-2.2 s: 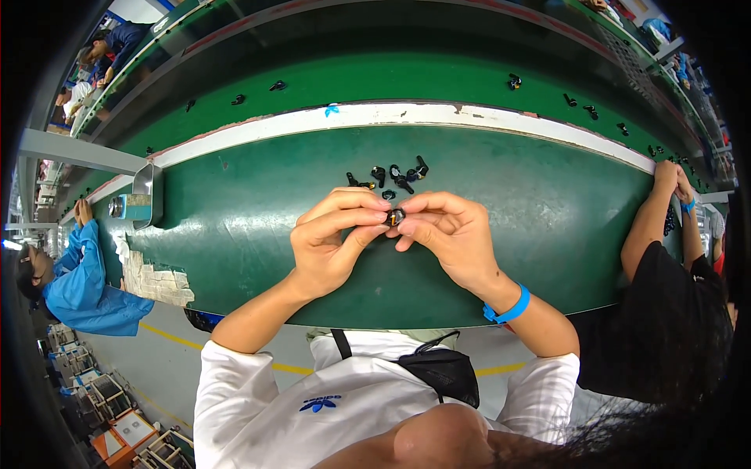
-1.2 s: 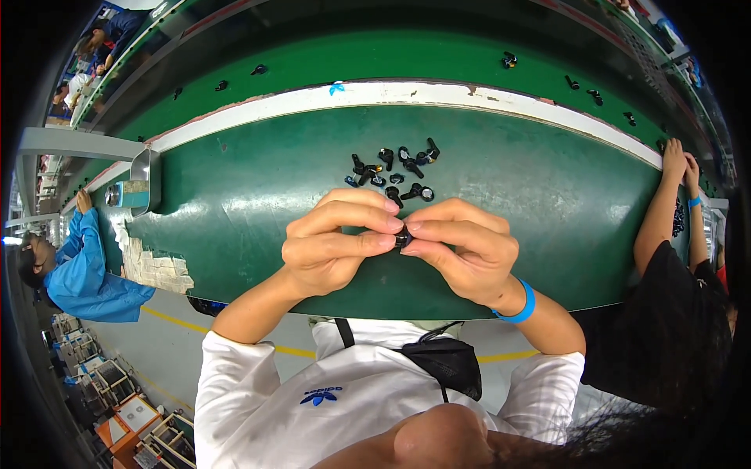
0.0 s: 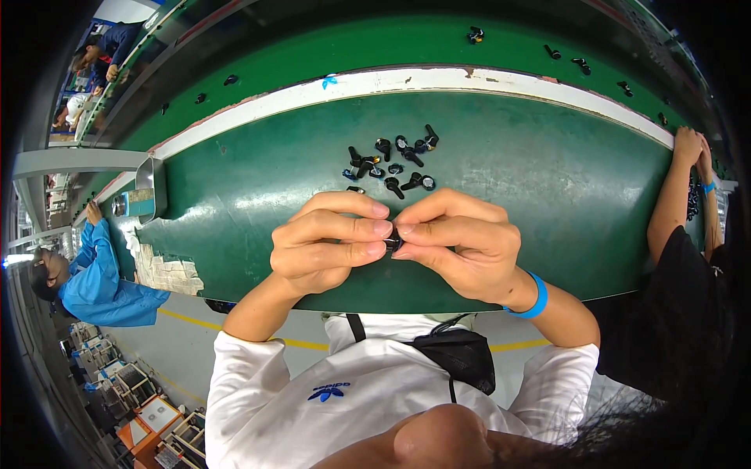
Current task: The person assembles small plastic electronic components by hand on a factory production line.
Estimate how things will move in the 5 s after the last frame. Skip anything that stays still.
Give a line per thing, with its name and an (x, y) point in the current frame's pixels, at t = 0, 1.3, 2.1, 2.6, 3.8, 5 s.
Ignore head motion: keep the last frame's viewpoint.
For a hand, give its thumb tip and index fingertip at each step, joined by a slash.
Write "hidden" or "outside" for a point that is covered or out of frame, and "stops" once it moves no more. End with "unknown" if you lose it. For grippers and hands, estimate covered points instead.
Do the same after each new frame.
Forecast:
black earbud: (475, 35) (475, 35) (475, 35) (475, 35) (475, 35) (345, 48)
left hand: (377, 241)/(380, 246) (376, 244)/(378, 249) (386, 236)/(386, 238) (388, 231)/(383, 226) (370, 240)/(372, 261) (324, 51)/(341, 38)
right hand: (401, 251)/(405, 233) (400, 255)/(406, 238) (400, 245)/(404, 233) (404, 239)/(404, 217) (402, 260)/(402, 241) (415, 172)/(400, 162)

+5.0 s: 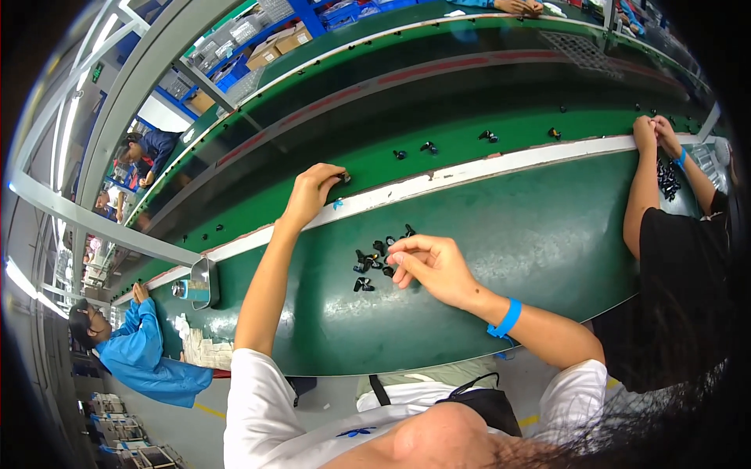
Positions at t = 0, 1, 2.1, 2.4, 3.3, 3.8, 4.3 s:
black earbud: (344, 178) (376, 283) (370, 276) (360, 271) (359, 274) stops
left hand: (331, 181)/(341, 170) (376, 292)/(386, 282) (378, 294)/(381, 283) (369, 294)/(363, 280) (378, 297)/(367, 286) (380, 302)/(367, 294) (373, 302)/(369, 302)
right hand: (398, 257)/(389, 253) (394, 288)/(397, 281) (391, 289)/(396, 276) (392, 288)/(385, 279) (392, 299)/(384, 286) (390, 306)/(386, 290) (393, 306)/(389, 296)

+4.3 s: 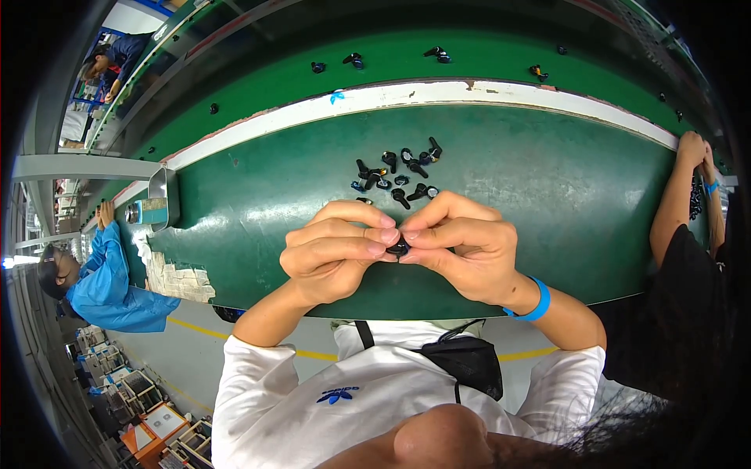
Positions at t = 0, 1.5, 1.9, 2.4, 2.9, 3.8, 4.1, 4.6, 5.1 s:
black earbud: (398, 246) (278, 63) stops
black earbud: (353, 60) (363, 110) (398, 206) (408, 229) (407, 229) (393, 207) (401, 211) (403, 223) (403, 231)
left hand: (380, 242)/(380, 247) (355, 122)/(356, 103) (380, 211)/(386, 188) (390, 228)/(400, 209) (389, 225)/(403, 205) (388, 222)/(375, 201) (395, 225)/(393, 210) (394, 229)/(388, 217) (395, 233)/(387, 229)
right hand: (410, 254)/(410, 242) (427, 173)/(419, 161) (414, 205)/(401, 190) (415, 218)/(409, 198) (414, 226)/(416, 219) (416, 205)/(400, 194) (414, 215)/(405, 197) (414, 231)/(407, 213) (410, 238)/(405, 219)

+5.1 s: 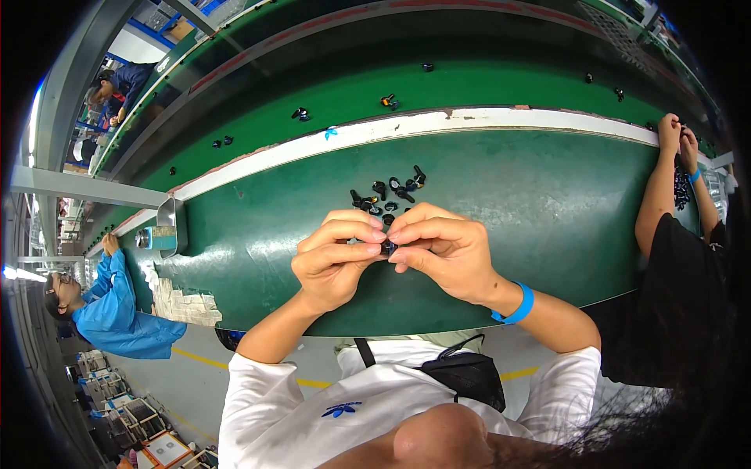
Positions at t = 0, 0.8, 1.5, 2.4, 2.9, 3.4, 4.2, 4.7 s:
black earbud: (388, 247) (389, 252) (388, 259) (393, 233) hidden hidden hidden hidden
left hand: (385, 253)/(376, 249) (385, 258)/(377, 256) (380, 263)/(374, 265) (382, 241)/(385, 238) (345, 122)/(348, 100) (314, 113)/(304, 101) (308, 141)/(297, 167) (281, 123)/(283, 155)
right hand: (398, 256)/(393, 239) (399, 259)/(395, 246) (399, 267)/(397, 258) (402, 241)/(398, 235) (402, 218)/(392, 216) (408, 186)/(398, 182) (458, 121)/(478, 129) (485, 117)/(484, 135)

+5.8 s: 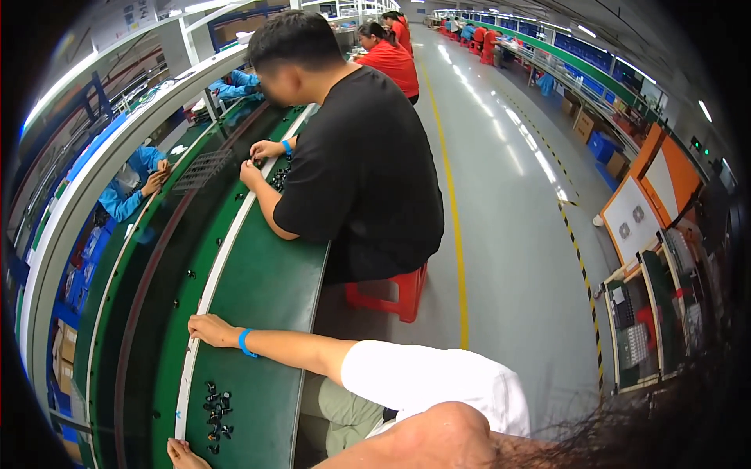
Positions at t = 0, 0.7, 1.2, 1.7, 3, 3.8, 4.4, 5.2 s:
black earbud: (190, 273) (190, 273) (190, 273) hidden (223, 401) (218, 406) (230, 406) (234, 406)
black earbud: (176, 304) (176, 304) (176, 304) (162, 334) hidden hidden hidden hidden
left hand: (172, 442)/(174, 441) (169, 443)/(189, 454) (172, 445)/(190, 456) (180, 441)/(194, 458) (212, 416)/(203, 406) (197, 420)/(197, 410) (209, 420)/(206, 411) (212, 419)/(204, 413)
right hand: (192, 337)/(195, 332) (196, 324)/(214, 328) (192, 312)/(193, 299) (175, 339)/(174, 338) (214, 405)/(178, 401) (209, 405)/(194, 402) (209, 410)/(204, 408) (208, 408)/(199, 401)

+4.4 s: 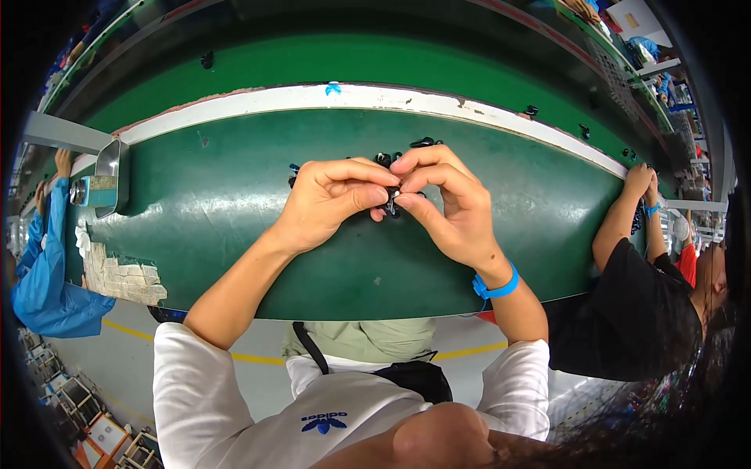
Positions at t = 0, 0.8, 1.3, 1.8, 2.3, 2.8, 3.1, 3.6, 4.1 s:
black earbud: (393, 197) (394, 202) (383, 182) (389, 192) (387, 207) (385, 215) (383, 220) stops
left hand: (378, 194)/(393, 183) (381, 199)/(391, 185) (375, 200)/(372, 176) (379, 199)/(385, 182) (380, 211)/(371, 202) (379, 220)/(362, 210) (373, 213)/(364, 214) (368, 208)/(358, 219) (373, 213)/(361, 219)
right hand: (404, 198)/(406, 188) (403, 190)/(418, 177) (403, 192)/(397, 173) (401, 199)/(397, 180) (398, 209)/(403, 195) (396, 217)/(401, 202) (395, 223)/(399, 208) stops

